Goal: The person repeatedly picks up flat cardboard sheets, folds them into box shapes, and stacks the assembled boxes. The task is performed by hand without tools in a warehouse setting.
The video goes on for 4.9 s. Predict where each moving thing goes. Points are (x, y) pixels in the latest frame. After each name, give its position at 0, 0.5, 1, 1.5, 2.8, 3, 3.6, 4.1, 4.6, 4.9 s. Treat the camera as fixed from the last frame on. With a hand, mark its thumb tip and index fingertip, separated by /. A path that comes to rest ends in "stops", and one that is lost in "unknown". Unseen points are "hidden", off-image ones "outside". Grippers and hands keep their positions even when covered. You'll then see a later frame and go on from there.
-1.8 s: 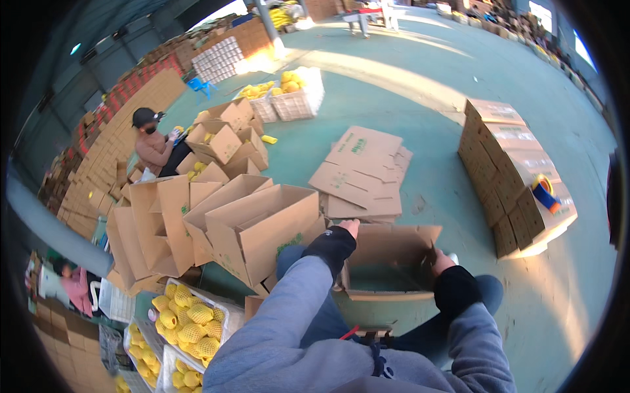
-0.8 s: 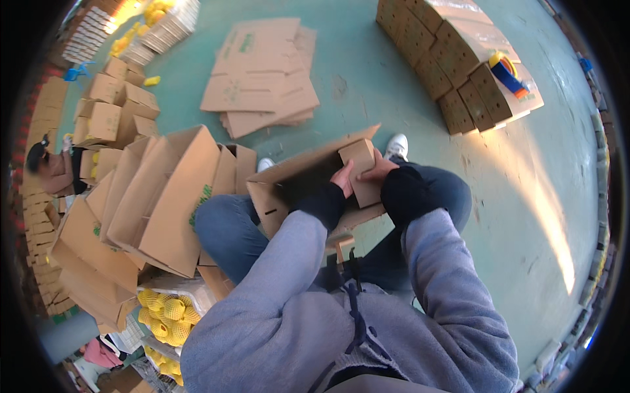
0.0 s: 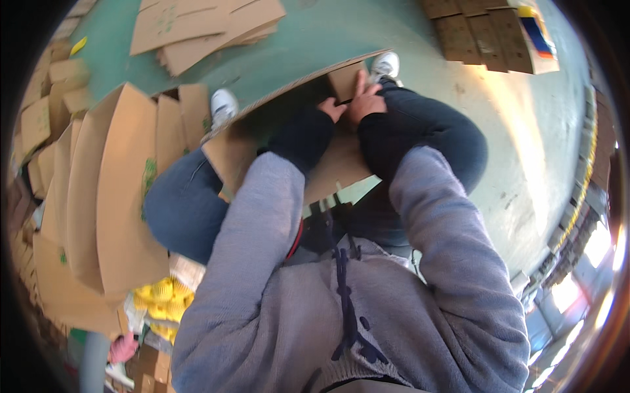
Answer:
brown cardboard box: (295, 133) (289, 132) (293, 141) (299, 137) (303, 129) (317, 66) (374, 67) (321, 139) (322, 135) (326, 138)
left hand: (346, 103)/(337, 100) (228, 177)/(234, 166) (283, 162)/(267, 145) (263, 177)/(273, 156) (252, 100)/(240, 95) (260, 86)/(248, 91) (300, 130)/(298, 107) (304, 211)/(304, 175) (290, 157)/(285, 155) (291, 156)/(280, 148)
right hand: (346, 102)/(363, 71) (353, 88)/(353, 66) (354, 94)/(353, 68) (357, 97)/(357, 72) (325, 145)/(327, 112) (324, 122)/(333, 77) (367, 116)/(347, 85) (391, 136)/(371, 139) (370, 132)/(369, 118) (350, 165)/(351, 134)

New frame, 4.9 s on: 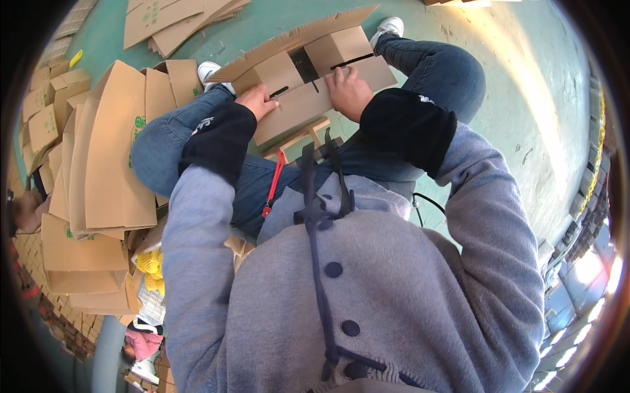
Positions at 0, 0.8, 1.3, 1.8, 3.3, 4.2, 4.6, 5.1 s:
brown cardboard box: (307, 81) (309, 76) (304, 83) (312, 92) (304, 99) (305, 107) (307, 100) (311, 81)
left hand: (276, 103)/(265, 98) (273, 90)/(284, 87) (283, 97)/(278, 100) (304, 125)/(312, 90) (248, 131)/(253, 111) (244, 103)/(261, 81) (268, 119)/(268, 102) (290, 38)/(289, 12)
right hand: (336, 103)/(331, 73) (337, 93)/(328, 72) (329, 96)/(330, 86) (334, 108)/(329, 97) (320, 108)/(314, 102) (285, 123)/(276, 115) (286, 114)/(292, 105) (287, 99)/(304, 91)

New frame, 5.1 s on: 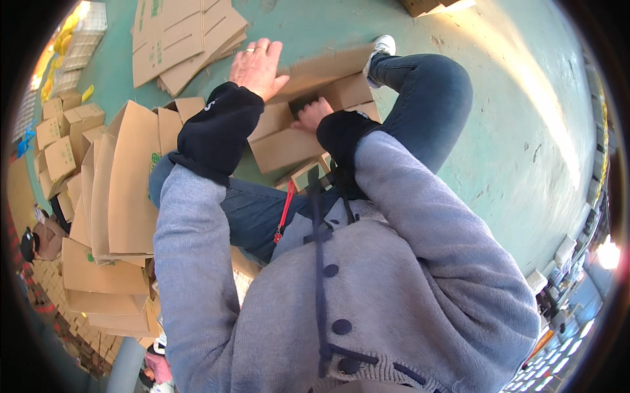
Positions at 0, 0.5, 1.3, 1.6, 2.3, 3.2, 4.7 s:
brown cardboard box: (313, 110) (272, 65) (286, 89) (281, 83) (284, 76) (278, 72) (213, 362)
left hand: (285, 73)/(280, 48) (251, 86)/(247, 91) (292, 122)/(274, 119) (277, 94)/(265, 105) (282, 99)/(270, 89) (264, 78)/(241, 66) (263, 385)/(242, 363)
right hand: (292, 130)/(308, 120) (281, 109)/(277, 82) (314, 105)/(309, 98) (293, 85)/(307, 79) (292, 97)/(288, 78) (277, 74)/(269, 51) (179, 364)/(157, 363)

